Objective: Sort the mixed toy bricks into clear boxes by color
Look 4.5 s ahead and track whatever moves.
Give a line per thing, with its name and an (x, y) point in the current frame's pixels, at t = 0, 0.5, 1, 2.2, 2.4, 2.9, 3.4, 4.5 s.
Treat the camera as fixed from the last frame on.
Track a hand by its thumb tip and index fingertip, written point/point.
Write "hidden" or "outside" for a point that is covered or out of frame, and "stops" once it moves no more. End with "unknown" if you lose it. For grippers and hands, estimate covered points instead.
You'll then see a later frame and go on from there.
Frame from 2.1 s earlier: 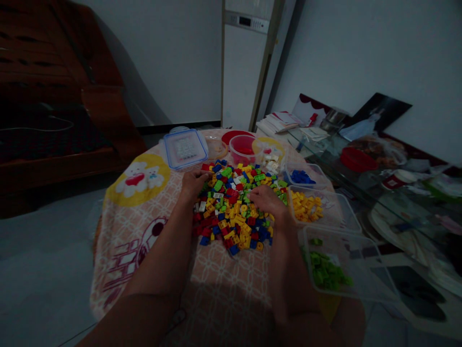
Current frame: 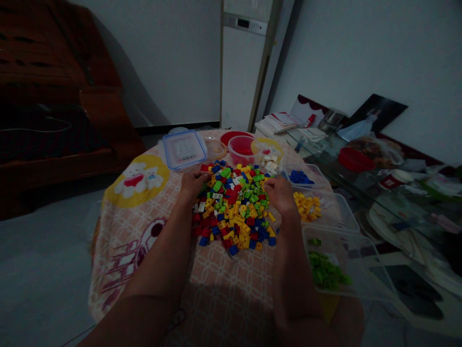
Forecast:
right hand: (266, 187)/(262, 193) (244, 206)/(242, 206) (195, 254)/(198, 254) (273, 197)/(268, 196) (261, 203)/(263, 203) (267, 196)/(268, 191) (290, 188)/(291, 184) (274, 192)/(269, 189)

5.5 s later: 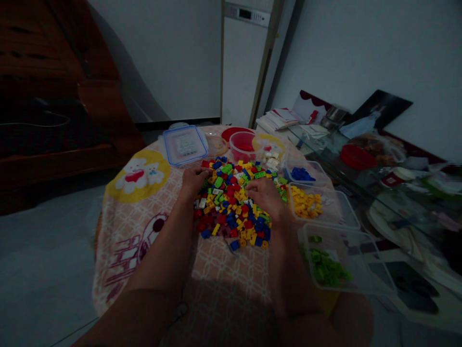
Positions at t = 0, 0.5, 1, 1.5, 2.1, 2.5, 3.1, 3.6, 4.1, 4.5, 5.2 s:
right hand: (249, 193)/(245, 193) (251, 193)/(245, 196) (245, 197)/(242, 193) (253, 192)/(247, 194) (257, 191)/(253, 190) (304, 190)/(302, 187) (297, 193)/(292, 187) (298, 190)/(292, 185) (265, 186)/(260, 185) (243, 195)/(237, 193) (243, 195)/(240, 194)

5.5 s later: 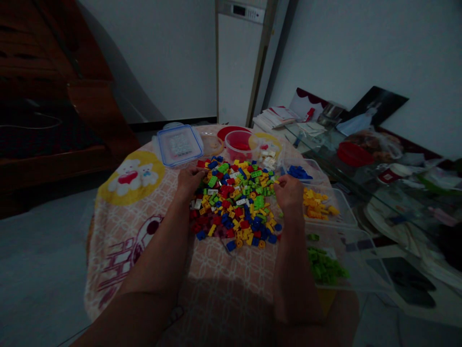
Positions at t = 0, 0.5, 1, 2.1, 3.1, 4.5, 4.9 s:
right hand: (277, 185)/(274, 183) (271, 183)/(266, 183) (254, 195)/(253, 197) (284, 182)/(281, 180) (242, 193)/(241, 191) (235, 192)/(235, 195) (234, 197)/(233, 197)

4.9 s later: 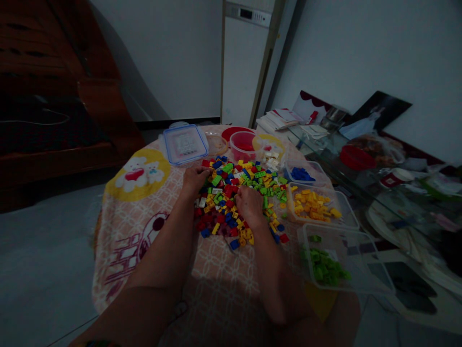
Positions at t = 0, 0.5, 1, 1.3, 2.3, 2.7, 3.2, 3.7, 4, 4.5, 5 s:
right hand: (238, 197)/(237, 196) (258, 188)/(256, 188) (292, 188)/(291, 187) (271, 191)/(269, 193) (280, 189)/(274, 194) (277, 198)/(273, 200) (276, 195)/(272, 197) (293, 188)/(291, 188) (278, 196)/(275, 196) (272, 200)/(270, 201) (299, 187)/(298, 183)

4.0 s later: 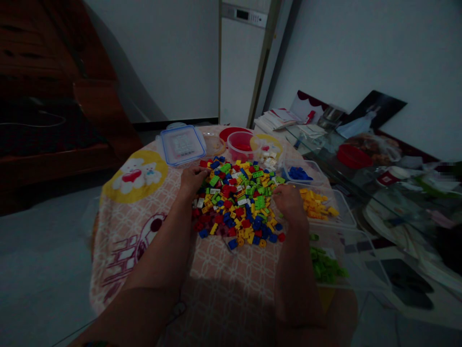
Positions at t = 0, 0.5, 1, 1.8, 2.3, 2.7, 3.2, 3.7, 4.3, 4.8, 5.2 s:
right hand: (276, 196)/(273, 196) (270, 199)/(268, 201) (296, 187)/(296, 183) (270, 206)/(264, 206) (276, 193)/(271, 196) (298, 186)/(298, 184) (258, 195)/(254, 193) (241, 209)/(237, 205) (260, 196)/(257, 193) (266, 200)/(262, 200) (270, 189)/(265, 191)

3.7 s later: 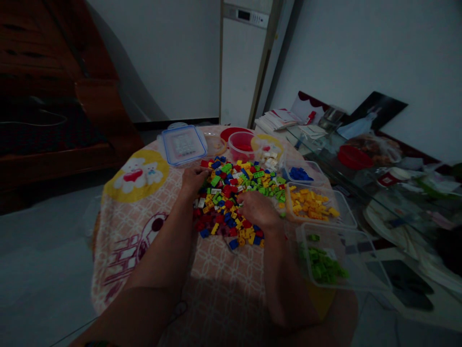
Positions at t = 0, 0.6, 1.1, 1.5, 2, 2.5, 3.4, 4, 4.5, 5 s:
green toy brick: hidden hidden hidden hidden hidden hidden (276, 206) (286, 204) (318, 231) hidden
left hand: (207, 173)/(210, 171) (213, 174)/(216, 172) (210, 173)/(213, 171) (208, 171)/(212, 171) (223, 165)/(227, 161) (266, 205)/(273, 198) (275, 210)/(278, 204) (284, 205)/(280, 199) (269, 201)/(272, 200) (264, 201)/(268, 201)
right hand: (242, 209)/(238, 205) (261, 196)/(258, 193) (267, 201)/(262, 200) (271, 190)/(266, 192) (278, 242)/(271, 231) (280, 254)/(272, 246) (282, 249)/(272, 240) (288, 210)/(277, 205) (327, 225)/(316, 225) (306, 228)/(300, 230)

